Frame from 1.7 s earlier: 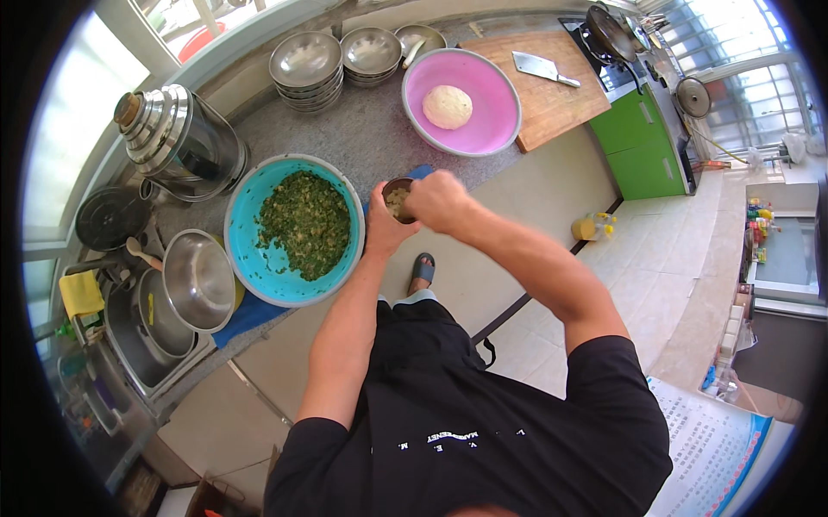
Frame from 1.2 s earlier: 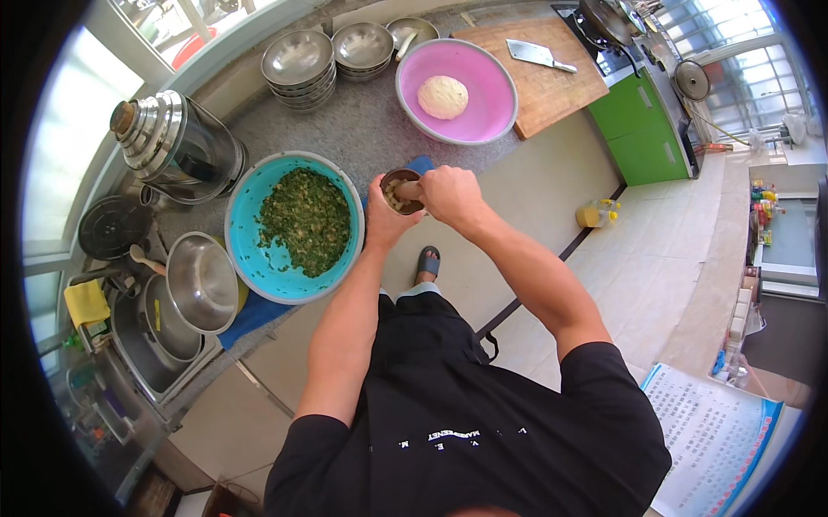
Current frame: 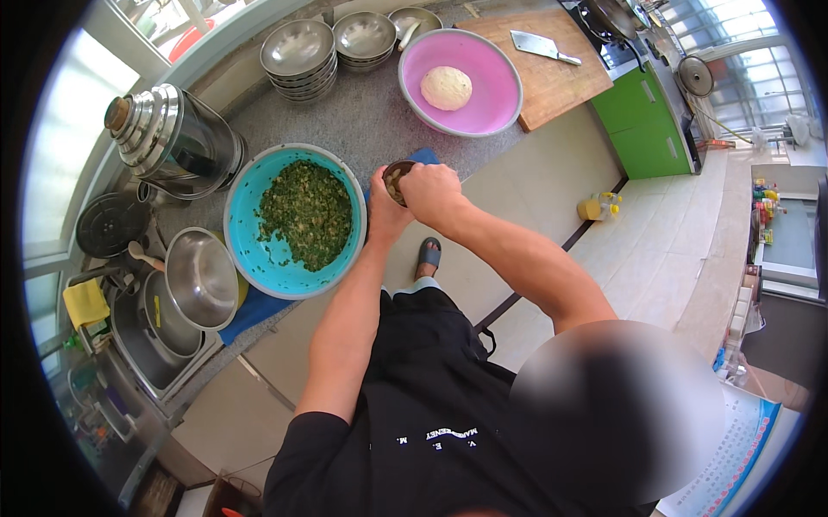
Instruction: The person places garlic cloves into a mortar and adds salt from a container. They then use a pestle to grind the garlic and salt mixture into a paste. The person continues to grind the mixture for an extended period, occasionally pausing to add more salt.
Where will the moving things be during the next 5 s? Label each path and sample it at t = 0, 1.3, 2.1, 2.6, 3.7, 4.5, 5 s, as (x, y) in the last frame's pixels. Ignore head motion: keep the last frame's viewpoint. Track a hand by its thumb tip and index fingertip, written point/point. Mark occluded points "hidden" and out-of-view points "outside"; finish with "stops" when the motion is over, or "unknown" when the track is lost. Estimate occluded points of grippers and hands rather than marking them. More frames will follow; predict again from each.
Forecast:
wooden pestle: (405, 185) (407, 182) (406, 181) (414, 179) (418, 173) (409, 175) (413, 178)
right hand: (415, 199)/(418, 193) (433, 192)/(427, 190) (426, 190)/(428, 189) (428, 181)/(435, 177) (432, 149)/(434, 170) (415, 157)/(412, 175) (413, 160)/(413, 178)

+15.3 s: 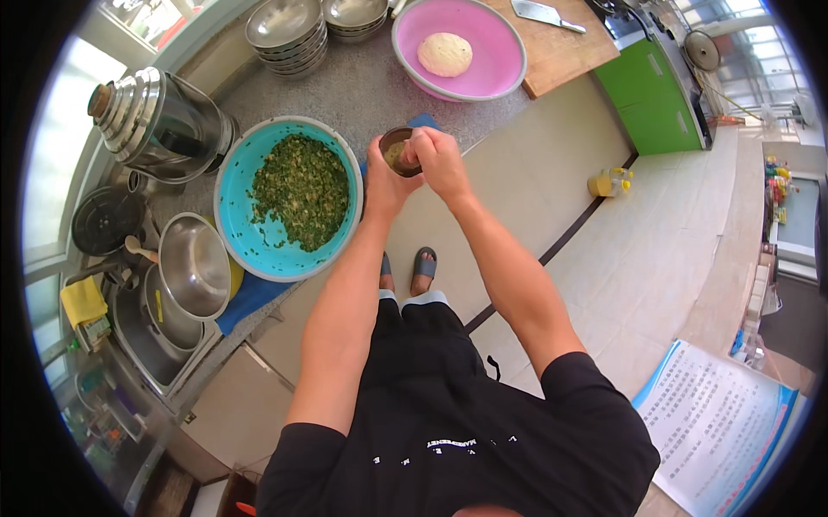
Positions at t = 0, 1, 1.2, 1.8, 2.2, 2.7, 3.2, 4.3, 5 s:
right hand: (418, 127)/(415, 151) (427, 109)/(421, 133) (425, 112)/(418, 136) (412, 116)/(408, 139) (405, 126)/(406, 135) (410, 135)/(423, 121) (418, 137)/(426, 121) (405, 142)/(412, 125) (407, 154)/(410, 136)

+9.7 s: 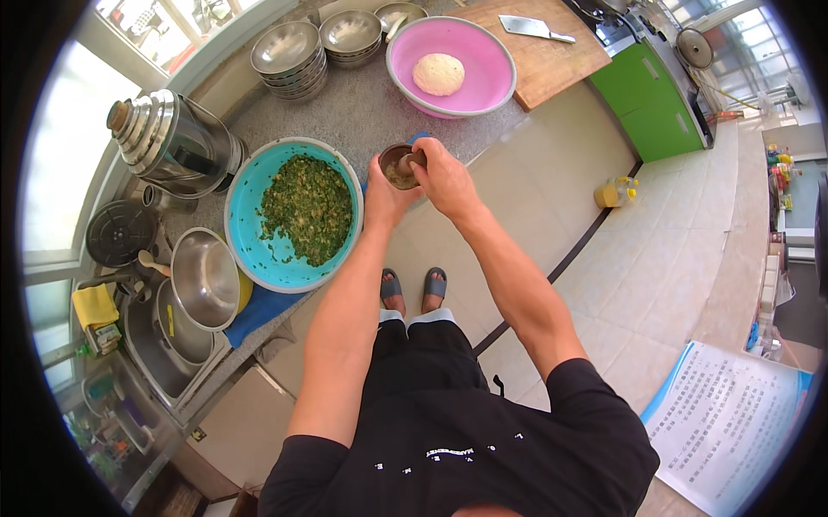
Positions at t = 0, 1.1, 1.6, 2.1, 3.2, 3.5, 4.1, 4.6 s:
left hand: (422, 183)/(384, 156) (423, 187)/(385, 156) (423, 185)/(385, 154) (423, 187)/(383, 154) (418, 216)/(366, 195) (418, 218)/(370, 203) (416, 206)/(370, 192) (415, 195)/(368, 175)

